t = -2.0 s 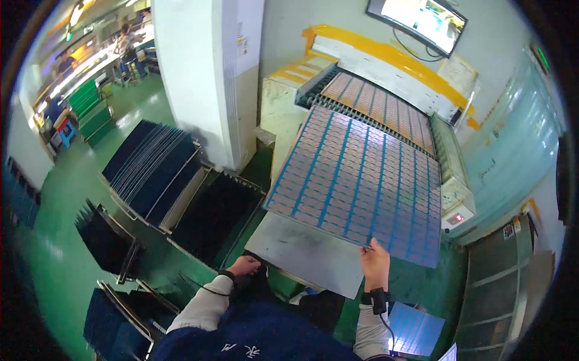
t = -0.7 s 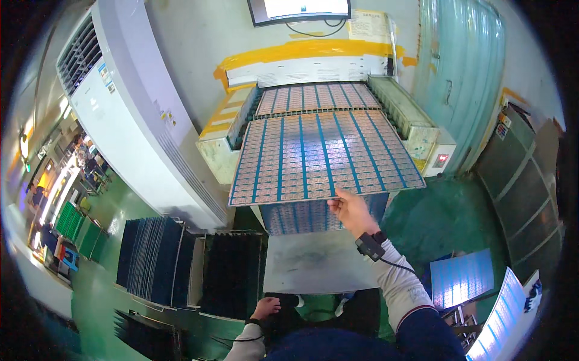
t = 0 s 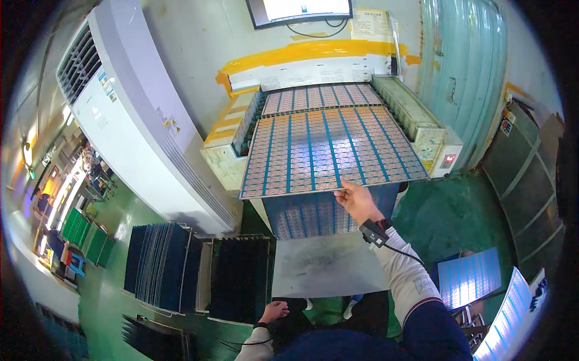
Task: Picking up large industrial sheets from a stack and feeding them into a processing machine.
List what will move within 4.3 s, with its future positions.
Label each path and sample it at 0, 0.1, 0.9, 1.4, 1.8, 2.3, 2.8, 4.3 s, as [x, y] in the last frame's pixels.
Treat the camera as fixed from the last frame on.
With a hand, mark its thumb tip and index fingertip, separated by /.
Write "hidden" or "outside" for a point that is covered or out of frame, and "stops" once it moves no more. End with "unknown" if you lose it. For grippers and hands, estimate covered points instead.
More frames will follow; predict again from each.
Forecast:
large blue-striped copper circuit sheet: [327, 148] [327, 147] [325, 138] [319, 95] stops
large blue-striped copper circuit sheet: [318, 215] [318, 215] [318, 215] [318, 215] [327, 186] [328, 181] [296, 192] [291, 253]
left hand: [285, 303]/[286, 305] [284, 303]/[285, 305] [284, 303]/[285, 305] [283, 304]/[284, 306] [274, 292]/[273, 288] [266, 182]/[258, 178] [265, 183]/[256, 179] [293, 297]/[291, 299]
right hand: [344, 180]/[341, 183] [344, 178]/[341, 181] [341, 166]/[338, 170] [361, 173]/[364, 168] [392, 172]/[399, 163] [396, 175]/[403, 167] [404, 176]/[406, 168] [401, 189]/[404, 184]

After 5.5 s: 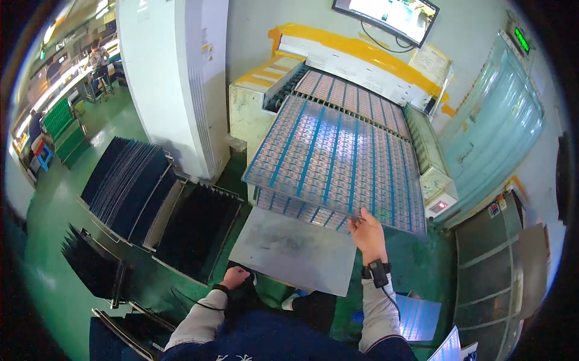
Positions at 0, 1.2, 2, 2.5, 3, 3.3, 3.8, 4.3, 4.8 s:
large blue-striped copper circuit sheet: [339, 161] [345, 136] [348, 128] [349, 122] [347, 112] stops
large blue-striped copper circuit sheet: [303, 211] [303, 211] [303, 211] [303, 211] [322, 187] [318, 182] [325, 180] [326, 181] [320, 180]
left hand: [249, 274]/[245, 275] [248, 274]/[244, 276] [248, 273]/[244, 276] [248, 273]/[244, 276] [249, 274]/[245, 277] [248, 246]/[244, 248] [280, 149]/[271, 137] [273, 163]/[262, 146] [269, 187]/[261, 184]
right hand: [365, 211]/[363, 213] [364, 179]/[360, 180] [364, 170]/[360, 170] [366, 168]/[363, 168] [395, 197]/[397, 195] [394, 195]/[398, 190] [397, 197]/[400, 193] [399, 202]/[401, 198] [355, 219]/[362, 200]

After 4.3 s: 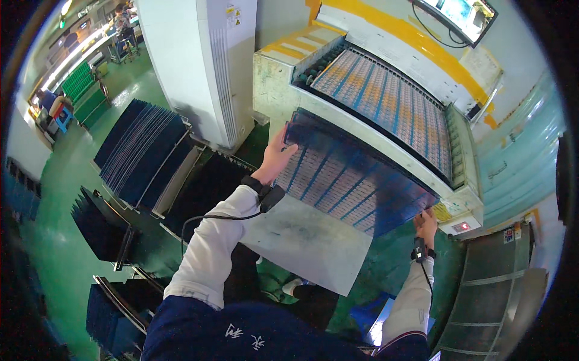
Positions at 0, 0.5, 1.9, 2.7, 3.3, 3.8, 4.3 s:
large blue-striped copper circuit sheet: [353, 173] [340, 181] [373, 181] [382, 165] [392, 142] [399, 139] [400, 132]
left hand: [297, 147]/[288, 126] [288, 176]/[280, 170] [262, 258]/[260, 253] [254, 256]/[252, 258] stops
right hand: [424, 212]/[428, 207] [377, 228]/[389, 209] [424, 247]/[419, 242] [386, 217]/[383, 218] [392, 186]/[387, 185] [391, 174]/[387, 172] [394, 166]/[390, 164]

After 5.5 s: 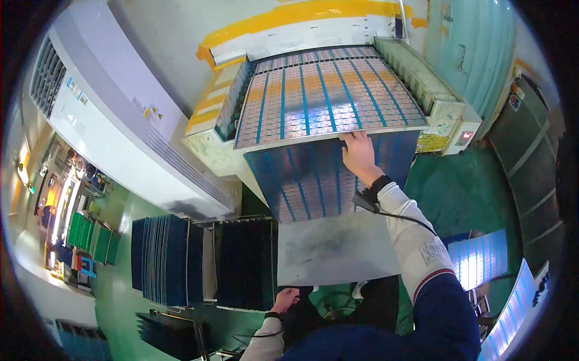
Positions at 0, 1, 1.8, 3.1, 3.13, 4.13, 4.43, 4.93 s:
large blue-striped copper circuit sheet: [324, 97] [321, 71] stops
large blue-striped copper circuit sheet: [326, 179] [331, 215] [355, 115] [329, 152] [325, 151] [335, 142] [336, 140] [342, 140]
right hand: [346, 147]/[344, 138] [360, 225]/[363, 222] [427, 223]/[424, 198] [367, 200]/[366, 202] [365, 199]/[364, 201] [349, 183]/[344, 184] [347, 180]/[344, 181] [350, 176]/[345, 177]

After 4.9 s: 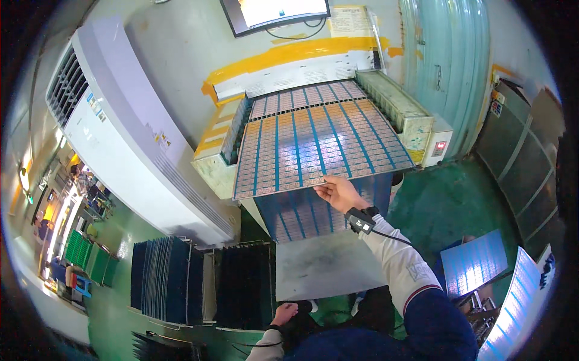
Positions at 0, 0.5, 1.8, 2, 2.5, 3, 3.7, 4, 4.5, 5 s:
large blue-striped copper circuit sheet: [312, 213] [312, 213] [320, 202] [324, 201] [332, 221] [312, 254] [336, 182] [330, 198] [326, 203] [319, 185]
right hand: [326, 176]/[323, 179] [327, 173]/[323, 175] [384, 174]/[386, 167] [390, 176]/[395, 171] [405, 209]/[405, 203] [326, 263]/[327, 260] [393, 237]/[391, 228] [359, 258]/[359, 254] [338, 259]/[333, 261] [326, 231]/[321, 235]

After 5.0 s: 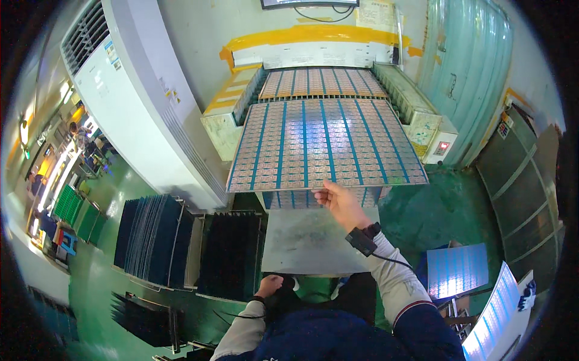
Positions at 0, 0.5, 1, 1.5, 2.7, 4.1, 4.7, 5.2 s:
large blue-striped copper circuit sheet: [324, 141] [326, 131] [324, 124] [327, 121] [332, 108] hidden hidden hidden
smaller blue circuit panel: [458, 270] [458, 270] [458, 270] [458, 270] [458, 270] [458, 270] [455, 269] [443, 261]
left hand: [280, 279]/[280, 281] [281, 278]/[281, 281] [281, 278]/[282, 281] [280, 279]/[281, 280] [281, 267]/[283, 268] [421, 266]/[414, 272] [423, 278]/[419, 284] [410, 254]/[407, 259]
right hand: [326, 181]/[320, 186] [324, 165]/[320, 169] [328, 155]/[324, 158] [327, 150]/[323, 154] [334, 175]/[330, 176] [454, 279]/[452, 282] [479, 271]/[483, 278] [476, 270]/[471, 283]

